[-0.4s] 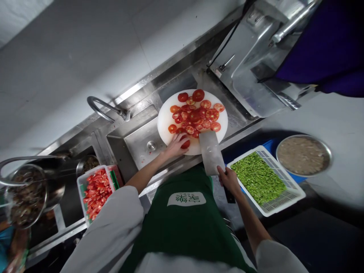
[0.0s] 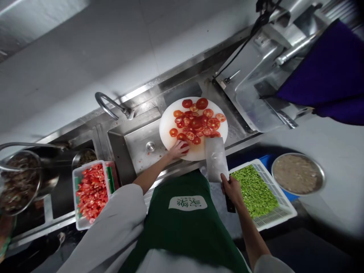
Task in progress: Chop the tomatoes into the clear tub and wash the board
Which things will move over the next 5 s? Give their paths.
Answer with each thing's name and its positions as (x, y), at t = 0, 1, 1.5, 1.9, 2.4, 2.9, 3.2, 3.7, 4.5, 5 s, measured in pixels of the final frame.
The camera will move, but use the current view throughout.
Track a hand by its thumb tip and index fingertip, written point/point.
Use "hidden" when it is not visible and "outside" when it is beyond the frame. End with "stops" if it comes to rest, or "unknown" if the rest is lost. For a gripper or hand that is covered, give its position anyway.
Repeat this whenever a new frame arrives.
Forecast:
steel cleaver with black handle: (217, 162) (208, 157) (205, 158) (200, 154) (187, 149) (186, 155) (187, 156) (181, 151) (191, 152) (211, 161)
red tomato chunk: (184, 148) (87, 179) hidden hidden hidden hidden hidden hidden hidden hidden
red tomato chunk: (196, 123) (196, 123) (179, 128) (166, 132) (172, 146) (171, 150) (171, 151) (171, 151) (178, 148) (178, 148)
left hand: (187, 152)/(189, 149) (97, 163)/(94, 166) unknown
right hand: (220, 172)/(223, 182) (221, 168)/(226, 173) (219, 168)/(221, 172) (213, 164)/(213, 168) (198, 157)/(199, 159) (203, 164)/(203, 165) (208, 166)/(206, 166) (197, 159)/(194, 160) (204, 160)/(205, 162) (230, 172)/(232, 174)

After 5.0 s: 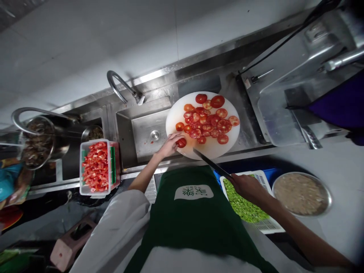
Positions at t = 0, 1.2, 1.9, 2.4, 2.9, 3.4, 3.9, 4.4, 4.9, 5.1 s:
steel cleaver with black handle: (212, 163) (200, 151) (206, 151) (203, 154) (194, 149) (219, 152) (221, 149) (208, 148) (188, 149) (185, 148)
red tomato chunk: (181, 143) (186, 141) (190, 141) (186, 144) stops
small tomato slice with stem end: hidden hidden hidden hidden hidden hidden (193, 137) (175, 140) stops
left hand: (178, 144)/(183, 140) (186, 145)/(188, 143) (187, 145)/(190, 140) (188, 147)/(188, 145) (187, 147)/(188, 148) (189, 137)/(193, 135) (194, 140)/(197, 137) (176, 139)/(172, 140) (173, 141)/(174, 141) (173, 142)/(174, 142)
right hand: (228, 178)/(229, 180) (209, 166)/(211, 169) (217, 168)/(219, 172) (213, 169)/(216, 174) (204, 163)/(205, 165) (230, 171)/(231, 176) (232, 168)/(233, 174) (219, 166)/(220, 170) (199, 164)/(203, 166) (195, 161)/(199, 163)

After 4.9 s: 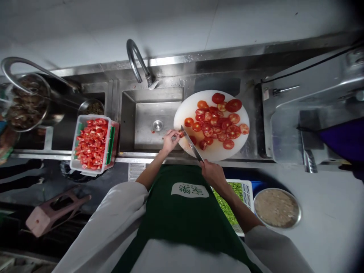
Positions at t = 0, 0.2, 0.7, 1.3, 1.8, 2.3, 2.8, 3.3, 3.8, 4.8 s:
steel cleaver with black handle: (193, 146) (190, 144) (207, 161) (218, 159) (213, 159) (226, 167) (211, 170) (201, 162) (192, 154) (182, 140)
small tomato slice with stem end: (179, 134) (179, 135) (182, 132) (181, 133) (181, 133) (190, 134) (187, 133) (193, 136) (190, 137) hidden
left hand: (179, 135)/(180, 135) (178, 136)/(179, 136) (180, 134)/(180, 134) (202, 148)/(200, 148) (198, 145)/(197, 146) (204, 150)/(206, 140) (198, 148)/(200, 139) (203, 146)/(203, 144) (202, 147)/(201, 144) (122, 114)/(123, 111)
right hand: (201, 163)/(203, 166) (198, 159)/(200, 162) (219, 180)/(221, 186) (231, 179)/(233, 184) (225, 176)/(226, 180) (230, 181)/(232, 194) (211, 182)/(210, 191) unknown

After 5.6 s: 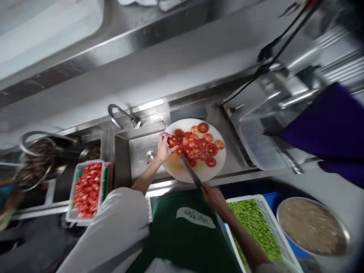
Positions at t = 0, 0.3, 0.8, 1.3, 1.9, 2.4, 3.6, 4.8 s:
steel cleaver with black handle: (192, 172) (184, 169) (181, 173) (183, 173) (186, 173) (179, 172) (210, 176) (183, 176)
red tomato chunk: (172, 141) (171, 166) (169, 165) (169, 165) (170, 165) (169, 164) (185, 166) (171, 167)
left hand: (177, 146)/(171, 138) (174, 168)/(170, 163) (171, 165)/(173, 164) (172, 166)/(172, 163) (171, 168)/(172, 164) (171, 167)/(172, 165) (187, 171)/(186, 164) (172, 169)/(173, 167)
right hand: (201, 187)/(201, 192) (196, 184)/(198, 187) (197, 192)/(198, 195) (198, 189)/(197, 190) (198, 190)/(200, 193) (192, 187)/(192, 186) (218, 195)/(220, 203) (196, 195)/(199, 198)

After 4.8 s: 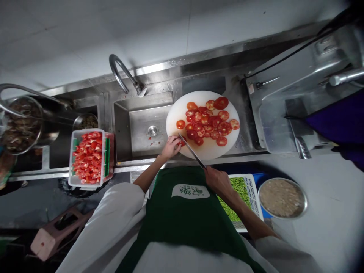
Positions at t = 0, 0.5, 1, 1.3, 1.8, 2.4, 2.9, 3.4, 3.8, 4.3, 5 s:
steel cleaver with black handle: (193, 152) (194, 150) (196, 151) (196, 151) (188, 147) (216, 148) (198, 152) (194, 150) (191, 147) (190, 141) (192, 147)
red tomato chunk: (180, 142) (181, 140) (182, 142) (183, 143) (181, 144) (185, 143) (118, 150) (90, 139) hidden hidden hidden
large red tomato chunk: (221, 103) (221, 103) (221, 103) (221, 103) (221, 103) (221, 103) (221, 103) (221, 103) (219, 102) (185, 111) (179, 141)
left hand: (181, 144)/(182, 142) (176, 140)/(178, 137) (185, 146)/(185, 138) (181, 146)/(181, 142) (182, 147)/(184, 144) (190, 145)/(189, 140) (121, 146)/(119, 145) (100, 131)/(97, 132) (213, 107)/(220, 101) (194, 115)/(191, 107) (182, 143)/(181, 141)
right hand: (205, 170)/(207, 173) (205, 165)/(207, 169) (205, 168)/(206, 171) (205, 170)/(206, 173) (197, 165)/(199, 168) (219, 167)/(219, 172) (207, 167)/(209, 170) unknown

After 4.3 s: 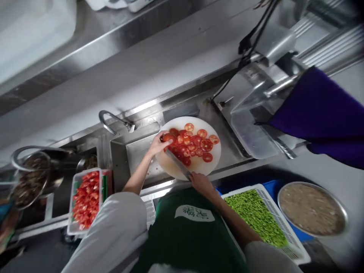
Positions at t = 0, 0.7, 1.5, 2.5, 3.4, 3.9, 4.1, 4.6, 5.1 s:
steel cleaver with black handle: (179, 164) (180, 169) (171, 163) (198, 165) (190, 170) (183, 168) (185, 172) (185, 171) (185, 174)
large red tomato chunk: (167, 138) (170, 165) (167, 165) (176, 165) (172, 165) stops
left hand: (173, 141)/(170, 134) (171, 167)/(171, 165) (171, 165)/(171, 163) (184, 165)/(186, 155) (175, 169)/(171, 159) (171, 168)/(170, 165) stops
right hand: (191, 176)/(193, 177) (192, 183)/(192, 183) (187, 180)/(185, 177) (207, 177)/(206, 170) (203, 184)/(206, 187) (197, 186)/(199, 187) (199, 189)/(202, 191) (201, 189)/(200, 189) (201, 191)/(205, 194)

